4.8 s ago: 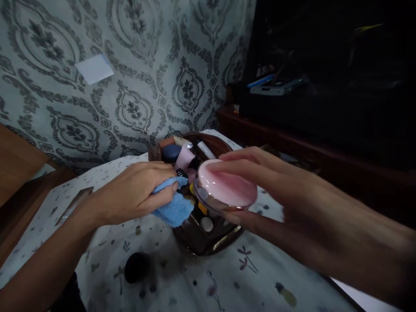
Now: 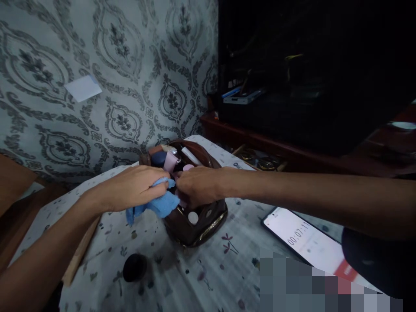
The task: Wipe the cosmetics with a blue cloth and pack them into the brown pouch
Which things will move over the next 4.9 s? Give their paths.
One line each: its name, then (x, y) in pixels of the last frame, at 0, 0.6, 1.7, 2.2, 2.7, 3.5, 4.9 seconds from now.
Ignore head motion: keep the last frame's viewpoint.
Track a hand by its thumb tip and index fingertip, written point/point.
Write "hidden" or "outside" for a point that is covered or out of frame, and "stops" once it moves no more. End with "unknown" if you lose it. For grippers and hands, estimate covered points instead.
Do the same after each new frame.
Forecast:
blue cloth: (159, 204) (144, 197) (134, 169) (136, 173) (151, 171) (139, 178) (142, 176)
round pink jar: (183, 200) (189, 194) stops
left hand: (166, 181)/(169, 189) (150, 165)/(158, 162) (159, 160)/(168, 155) (158, 157)/(161, 148) (168, 151)/(167, 149) (157, 155)/(159, 150) (163, 155)/(167, 153)
right hand: (188, 206)/(185, 198) (190, 162)/(190, 171) (169, 157)/(165, 154) (176, 154)/(167, 152) unknown

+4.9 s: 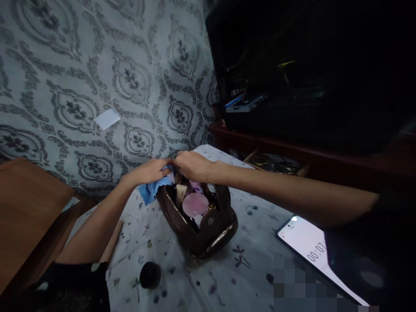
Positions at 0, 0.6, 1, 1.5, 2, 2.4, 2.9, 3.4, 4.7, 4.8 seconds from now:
blue cloth: (153, 189) (147, 188) (107, 256) (122, 293) (144, 296) (137, 294) (139, 299) (143, 294) (159, 196) (163, 195)
small black jar: (150, 276) (150, 276) (150, 276) (147, 276) (154, 279) (160, 281) (155, 292) (160, 290) hidden hidden
left hand: (170, 169)/(174, 167) (149, 163)/(154, 160) (104, 221)/(112, 216) (118, 283)/(122, 262) (136, 287)/(146, 266) (129, 277)/(138, 287) (132, 279)/(141, 270) (138, 275)/(141, 293) (169, 183)/(165, 188) (173, 179)/(176, 182)
right hand: (182, 172)/(178, 169) (171, 179)/(169, 178) (175, 182)/(176, 187) (142, 291)/(133, 270) (154, 287)/(148, 274) (142, 311)/(141, 296) outside/(138, 293) (147, 311)/(147, 291) unknown

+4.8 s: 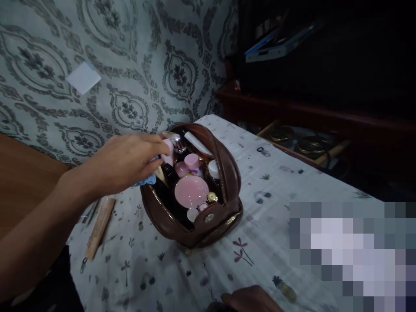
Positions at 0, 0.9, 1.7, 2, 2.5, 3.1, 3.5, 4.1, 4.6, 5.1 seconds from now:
blue cloth: (147, 179) hidden (132, 213) (132, 213) (130, 211) (129, 233) (114, 242) (83, 242) (95, 231) (107, 208)
shiny metallic tube: (92, 211) (92, 211) (92, 211) (92, 211) (92, 211) (92, 211) (92, 211) (92, 211) (92, 211) (108, 191)
left hand: (160, 158)/(165, 161) (143, 219)/(163, 213) (137, 220)/(155, 211) (136, 221)/(156, 210) (135, 220)/(160, 209) (122, 226)/(143, 213) (109, 238)/(128, 229) (75, 229)/(79, 221) (87, 218)/(86, 218) (107, 194)/(103, 195)

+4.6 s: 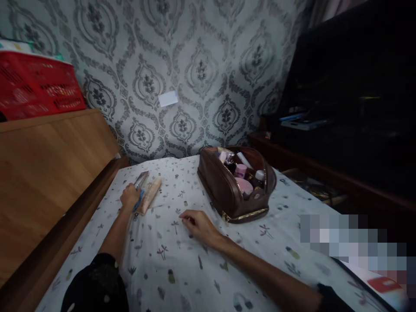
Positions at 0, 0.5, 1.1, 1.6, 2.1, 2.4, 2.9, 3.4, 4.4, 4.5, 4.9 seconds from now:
blue cloth: (139, 199) (158, 185) (171, 221) (199, 216) (167, 207) (172, 212) (188, 211) (171, 201) (169, 209) (167, 208) (188, 218)
shiny metallic tube: (141, 180) (161, 174) (193, 203) (182, 206) (184, 213) (188, 214) (195, 218) (183, 212) (183, 213) (183, 213) (183, 220)
left hand: (139, 187)/(135, 187) (163, 174)/(157, 175) (175, 203)/(172, 203) (193, 223)/(201, 214) (162, 204)/(168, 200) (174, 219)/(175, 209) (181, 219)/(188, 211) (168, 211)/(172, 200) (165, 214)/(168, 205) (163, 212)/(166, 204) (184, 228)/(188, 211)
right hand: (185, 220)/(179, 219) (187, 215)/(184, 213) (194, 212)/(193, 202) (196, 225)/(198, 198) (194, 225)/(192, 204) (194, 226)/(192, 207) (197, 225)/(195, 217) (192, 222)/(194, 210) (192, 219)/(197, 210) (192, 219)/(197, 211) (189, 227)/(193, 214)

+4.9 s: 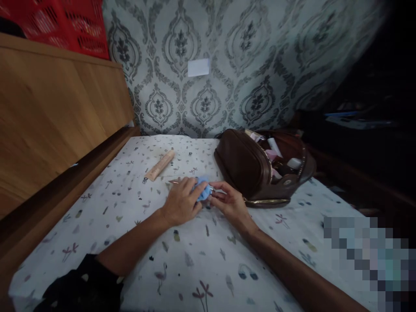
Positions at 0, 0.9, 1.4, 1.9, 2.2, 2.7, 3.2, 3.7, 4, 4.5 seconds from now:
blue cloth: (203, 190) (201, 190) (171, 178) (176, 180) (185, 183) (188, 181) (184, 185) (192, 192) (169, 194) (189, 206)
shiny metallic tube: (198, 189) (196, 191) (191, 187) (193, 188) (196, 189) (197, 187) (197, 188) (196, 199) (186, 198) (207, 202)
left hand: (196, 198)/(204, 183) (194, 197)/(207, 184) (170, 181)/(174, 178) (176, 180)/(180, 173) (180, 188)/(188, 180) (182, 187)/(190, 177) (181, 185)/(186, 183) (188, 195)/(198, 192) (175, 197)/(180, 193) (201, 204)/(196, 201)
right hand: (206, 197)/(209, 187) (206, 199)/(204, 192) (206, 200)/(202, 191) (208, 195)/(206, 186) (209, 192)/(208, 186) (209, 194)/(207, 184) (208, 196)/(209, 184) (202, 206)/(202, 193) (203, 203)/(204, 189) (213, 183)/(205, 192)

